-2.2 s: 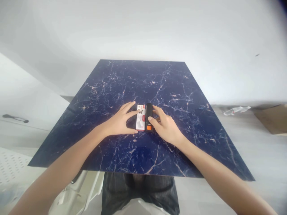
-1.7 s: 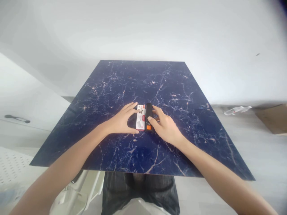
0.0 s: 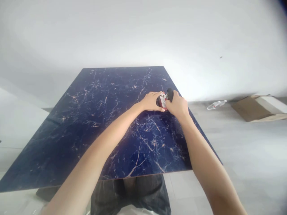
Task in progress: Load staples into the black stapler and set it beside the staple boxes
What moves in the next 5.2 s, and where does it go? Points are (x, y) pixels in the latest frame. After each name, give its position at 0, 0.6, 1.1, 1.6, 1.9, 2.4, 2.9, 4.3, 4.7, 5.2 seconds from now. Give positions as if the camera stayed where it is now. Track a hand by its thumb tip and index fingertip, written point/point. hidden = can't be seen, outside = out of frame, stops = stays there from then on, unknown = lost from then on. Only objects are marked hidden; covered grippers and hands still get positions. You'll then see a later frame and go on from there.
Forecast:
black stapler with orange button: (170, 96) (178, 94) (179, 98) (179, 98) (179, 98) (179, 98) (179, 98) (147, 95) (93, 107) (85, 110)
red and white staple box: (163, 103) (172, 102) (172, 103) (172, 103) (172, 103) (172, 103) (172, 103) (141, 103) (81, 114) (73, 112)
white staple box with stapler picture: (162, 94) (170, 94) (168, 95) (168, 95) (168, 95) (168, 95) (168, 95) (138, 95) (80, 104) (73, 105)
left hand: (164, 111)/(163, 92) (172, 111)/(169, 92) (144, 122)/(145, 112) (129, 126)/(131, 116) (130, 126)/(130, 116) (129, 126)/(130, 117) (130, 127)/(131, 117) (105, 106)/(106, 99) (78, 107)/(85, 109) (76, 120)/(79, 116)
right hand: (169, 101)/(172, 93) (177, 98)/(180, 92) (151, 104)/(150, 95) (134, 121)/(131, 118) (134, 121)/(130, 120) (134, 123)/(130, 122) (134, 124)/(130, 122) (145, 100)/(148, 97) (91, 110)/(96, 106) (96, 109)/(90, 105)

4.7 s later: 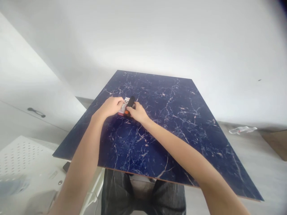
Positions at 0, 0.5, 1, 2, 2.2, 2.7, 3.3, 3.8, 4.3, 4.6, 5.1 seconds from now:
black stapler with orange button: (130, 105) (123, 106) (126, 105) (124, 103) (124, 103) (123, 104) (122, 106) (124, 103) (127, 100) (127, 104) (124, 104)
red and white staple box: (122, 109) (116, 106) hidden hidden hidden hidden (111, 99) (112, 109) stops
red and white staple box: hidden hidden hidden hidden hidden hidden (114, 109) (123, 111) (131, 113) (132, 111) (130, 110)
white staple box with stapler picture: (126, 100) (121, 100) stops
left hand: (121, 102)/(124, 105) (117, 113)/(118, 110) (122, 111)/(121, 109) (121, 108)/(119, 108) (121, 108)/(119, 108) (122, 109)/(119, 108) (115, 102)/(114, 98) (134, 106)/(134, 104) (135, 109)/(126, 93) (135, 110)/(125, 92) (131, 107)/(132, 93)
right hand: (129, 107)/(131, 104) (130, 106)/(126, 102) (137, 102)/(132, 101) (136, 111)/(133, 111) (135, 109)/(133, 110) (132, 104)/(128, 97) (135, 113)/(130, 109) (156, 114)/(151, 113) (164, 126)/(159, 124) (162, 128)/(157, 128) (163, 128)/(157, 128)

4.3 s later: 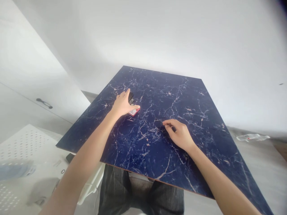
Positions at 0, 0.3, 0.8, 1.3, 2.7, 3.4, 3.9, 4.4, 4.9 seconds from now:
black stapler with orange button: (130, 97) (131, 101) (127, 101) (123, 100) stops
red and white staple box: (134, 111) (135, 109) (133, 108) (131, 106) stops
left hand: (138, 107)/(130, 90) (137, 108)/(129, 89) (134, 104)/(136, 90) (163, 134)/(163, 116) (160, 136)/(161, 122) stops
right hand: (167, 126)/(162, 125) (165, 128)/(160, 128) (166, 128)/(160, 128) (161, 138)/(165, 115) (160, 139)/(161, 121) stops

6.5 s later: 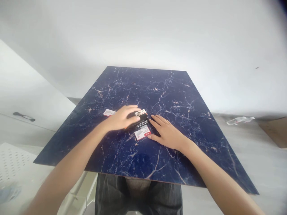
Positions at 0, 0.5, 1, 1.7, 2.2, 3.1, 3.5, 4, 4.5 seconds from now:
black stapler with orange button: (138, 120) (135, 122) (138, 121) (144, 121) (144, 120) (144, 121) (144, 121) (144, 121) (149, 120)
red and white staple box: (109, 113) (123, 118) hidden hidden hidden hidden hidden hidden (126, 118)
silver strip of staples: hidden hidden (150, 130) (150, 130) (150, 130) (152, 131) (153, 127) (153, 124) (151, 127)
left hand: (137, 117)/(139, 109) (128, 118)/(124, 118) (138, 126)/(136, 122) (144, 126)/(147, 119) (144, 124)/(145, 117) (144, 123)/(145, 118) (143, 123)/(144, 118) (144, 124)/(149, 118) (150, 130)/(150, 127)
right hand: (148, 136)/(149, 119) (148, 135)/(147, 125) (150, 131)/(148, 132) (154, 126)/(155, 122) (166, 122)/(163, 118) (155, 133)/(154, 134) (157, 129)/(154, 129) (156, 126)/(156, 127) (154, 130)/(153, 132)

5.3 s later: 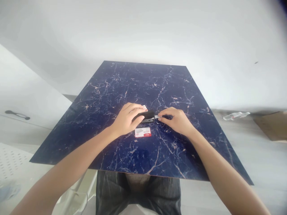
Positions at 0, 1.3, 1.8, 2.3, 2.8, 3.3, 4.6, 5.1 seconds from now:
black stapler with orange button: (146, 116) (142, 117) (142, 118) (142, 117) (142, 117) (145, 113) (153, 115) (153, 116)
red and white staple box: (143, 132) (143, 132) (143, 132) (143, 132) (143, 132) (143, 132) (145, 123) (144, 124)
left hand: (143, 116)/(147, 111) (134, 123)/(141, 113) (135, 123)/(140, 113) (135, 123)/(141, 113) (135, 123)/(142, 114) (144, 122)/(145, 108) (141, 126)/(144, 122) (131, 128)/(136, 116)
right hand: (160, 118)/(158, 117) (165, 116)/(164, 117) (162, 117)/(162, 118) (160, 118)/(160, 119) (159, 120)/(157, 120) (158, 119)/(154, 112) (153, 127)/(154, 107) (153, 127)/(154, 107)

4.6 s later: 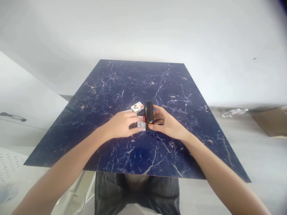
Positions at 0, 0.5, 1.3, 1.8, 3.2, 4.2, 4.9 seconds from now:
black stapler with orange button: (150, 115) (150, 115) (150, 114) (150, 115) (161, 109) (207, 96) (214, 100)
red and white staple box: hidden (128, 120) (141, 122) (141, 122) (153, 116) (199, 104) (203, 106)
white staple box with stapler picture: (137, 107) (137, 107) (140, 106) (140, 109) (153, 104) (198, 94) (200, 96)
left hand: (138, 126)/(141, 121) (128, 127)/(133, 115) (139, 121)/(143, 109) (135, 114)/(144, 110) (151, 125)/(156, 106) (197, 115)/(199, 92) (146, 109)/(146, 94)
right hand: (150, 127)/(151, 106) (150, 127)/(151, 106) (150, 126)/(150, 106) (152, 122)/(150, 106) (160, 119)/(162, 100) (204, 102)/(208, 95) (148, 118)/(154, 97)

